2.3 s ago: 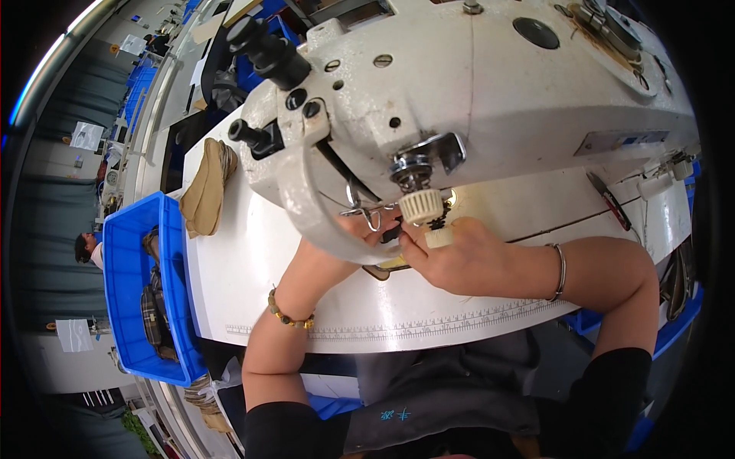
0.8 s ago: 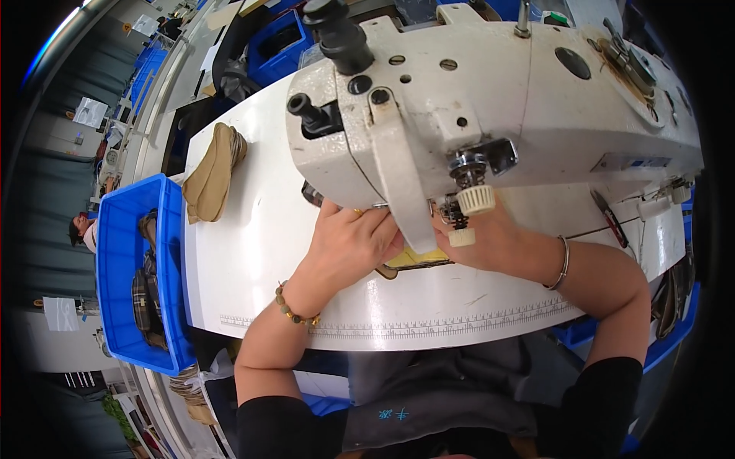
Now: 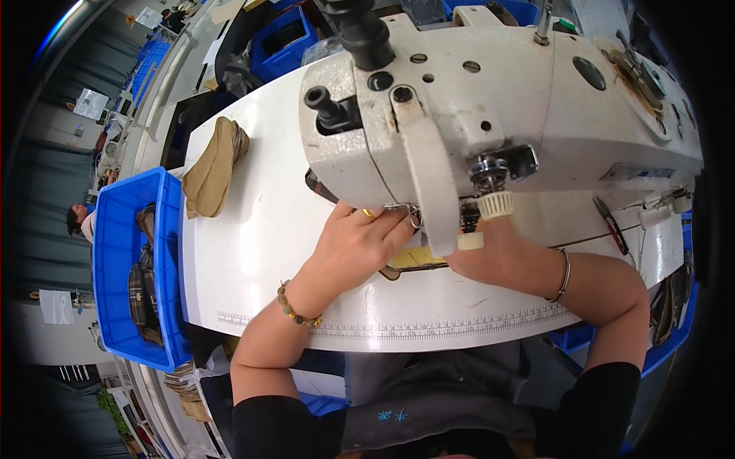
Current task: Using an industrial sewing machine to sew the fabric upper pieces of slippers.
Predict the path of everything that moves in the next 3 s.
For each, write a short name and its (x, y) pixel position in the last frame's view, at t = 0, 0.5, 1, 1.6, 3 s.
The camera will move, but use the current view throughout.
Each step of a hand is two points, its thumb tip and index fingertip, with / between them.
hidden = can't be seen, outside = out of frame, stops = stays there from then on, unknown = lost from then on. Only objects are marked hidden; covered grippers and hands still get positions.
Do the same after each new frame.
plaid slipper upper with tan lining: (322, 187) hidden hidden hidden (326, 222)
right hand: (441, 239)/(435, 228) (447, 256)/(451, 253) (443, 254)/(453, 253) (445, 251)/(448, 241) (436, 243)/(442, 242)

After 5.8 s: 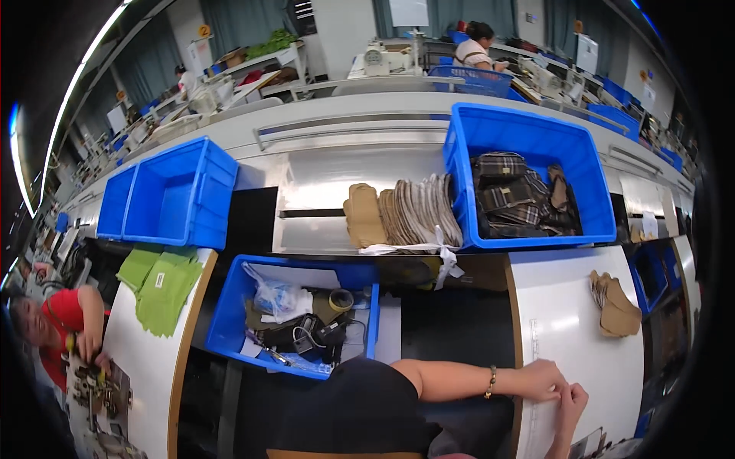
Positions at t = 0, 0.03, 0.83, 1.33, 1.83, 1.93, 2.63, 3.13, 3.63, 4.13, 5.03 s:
bunch of plaid slipper uppers: (505, 193) (505, 193) (505, 193) (505, 193) (505, 193) (505, 193) (505, 193) (495, 189) (488, 167) (500, 164) (503, 164)
left hand: (555, 396)/(552, 393) (557, 384)/(552, 382) (555, 354)/(557, 350) (552, 356)/(555, 352) (551, 354)/(551, 353) (552, 356)/(550, 355) (556, 348)/(566, 339) (474, 201)/(447, 174) (472, 156)/(469, 145) (496, 164)/(487, 151) (490, 165)/(483, 154)
right hand: (562, 389)/(564, 394) (561, 381)/(562, 387) (549, 364)/(547, 368) (548, 364)/(545, 369) stops

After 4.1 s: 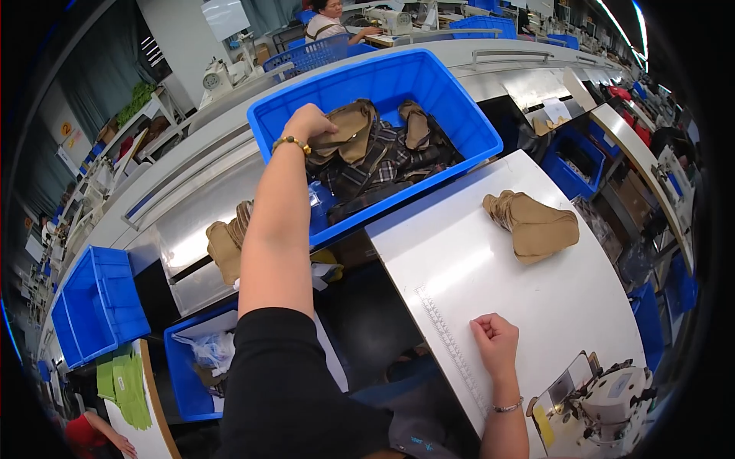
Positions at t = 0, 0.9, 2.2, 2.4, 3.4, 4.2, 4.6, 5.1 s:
bunch of plaid slipper uppers: (342, 132) (350, 128) (463, 224) (450, 225) (475, 234) stops
left hand: (335, 134)/(325, 124) (333, 138)/(322, 129) (460, 212)/(454, 204) (469, 242)/(456, 232) (496, 256)/(508, 232) unknown
right hand: (474, 323)/(476, 325) (471, 320)/(474, 321) (465, 320)/(467, 320) (465, 320)/(467, 320) (467, 321)/(469, 320) (456, 318)/(458, 318) stops

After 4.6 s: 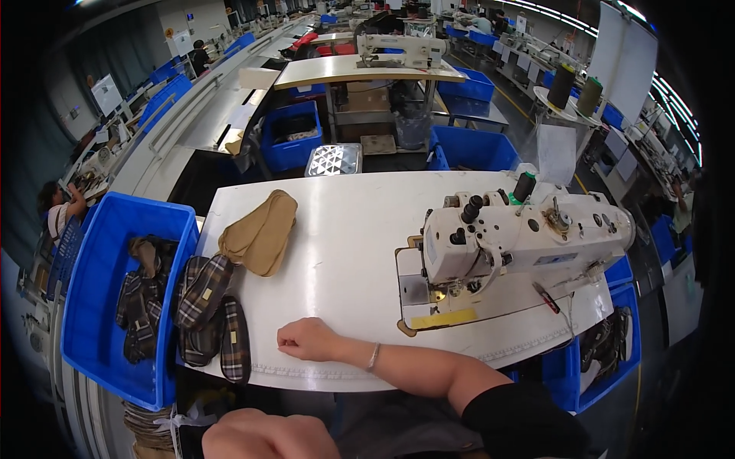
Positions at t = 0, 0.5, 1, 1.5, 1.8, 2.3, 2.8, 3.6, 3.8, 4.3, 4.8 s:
stack of tan fabric soles: (260, 234) (260, 234) (260, 234) (260, 234) (260, 234) (260, 234) (271, 231) (286, 211) (281, 218) (281, 214) (273, 216)
left hand: outside outside outside outside outside outside/(293, 458) (284, 222)/(262, 220) (288, 216)/(287, 201) (307, 229)/(297, 206) (298, 226)/(297, 220) (283, 225)/(280, 226)

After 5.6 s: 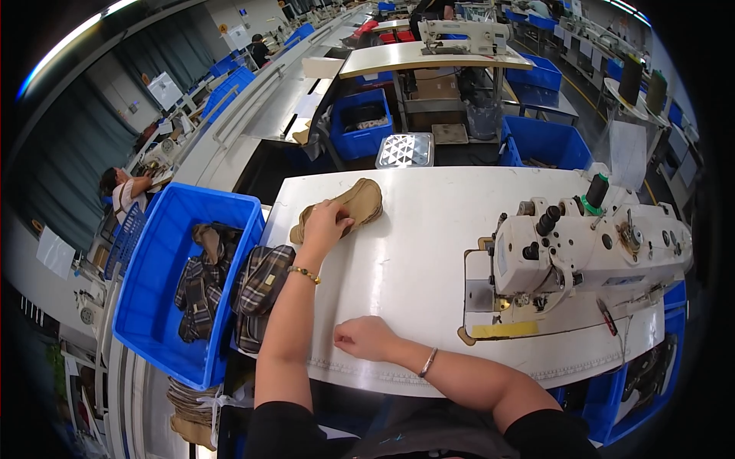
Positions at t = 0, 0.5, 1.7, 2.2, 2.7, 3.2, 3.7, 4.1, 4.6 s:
single tan fabric sole: (345, 205) (385, 253) (438, 295) (437, 288) (435, 277) (435, 270) stops
left hand: (349, 218)/(344, 217) (365, 266)/(359, 263) (432, 301)/(423, 276) (427, 274)/(426, 269) (428, 263)/(421, 253) (429, 258)/(422, 252) (422, 258)/(414, 246) (428, 261)/(420, 246) (422, 257)/(414, 242)

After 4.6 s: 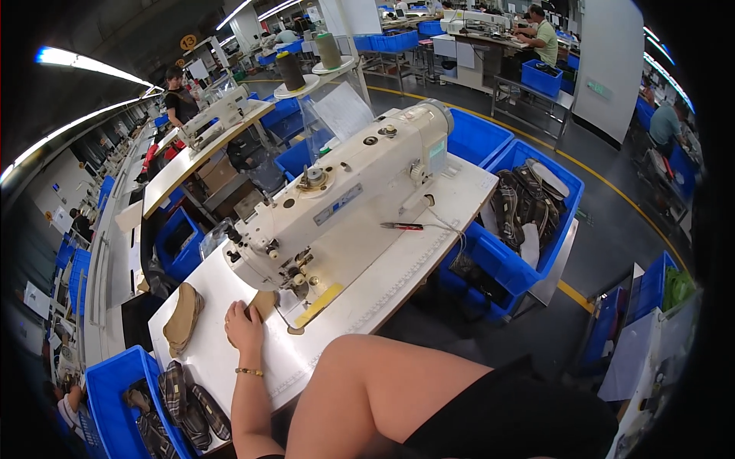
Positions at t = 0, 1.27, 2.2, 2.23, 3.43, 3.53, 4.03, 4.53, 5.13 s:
single tan fabric sole: (257, 310) (264, 310) (279, 341) stops
plaid slipper upper with label: (211, 412) (211, 412) (205, 402) (204, 403) (322, 387) (321, 386) (324, 377) (336, 381) (344, 378)
left hand: (252, 309)/(242, 303) (259, 310)/(248, 302) (227, 408)/(211, 408) (224, 412)/(210, 411) (320, 371)/(332, 378) (320, 370)/(327, 382) (342, 379)/(329, 380) (358, 375)/(354, 375) (366, 377)/(364, 378)
right hand: outside outside (325, 363)/(302, 319) (324, 363)/(302, 319) (335, 378)/(335, 367) (339, 381)/(340, 371) (338, 385)/(343, 372) (336, 372)/(344, 372) (337, 370)/(349, 366)

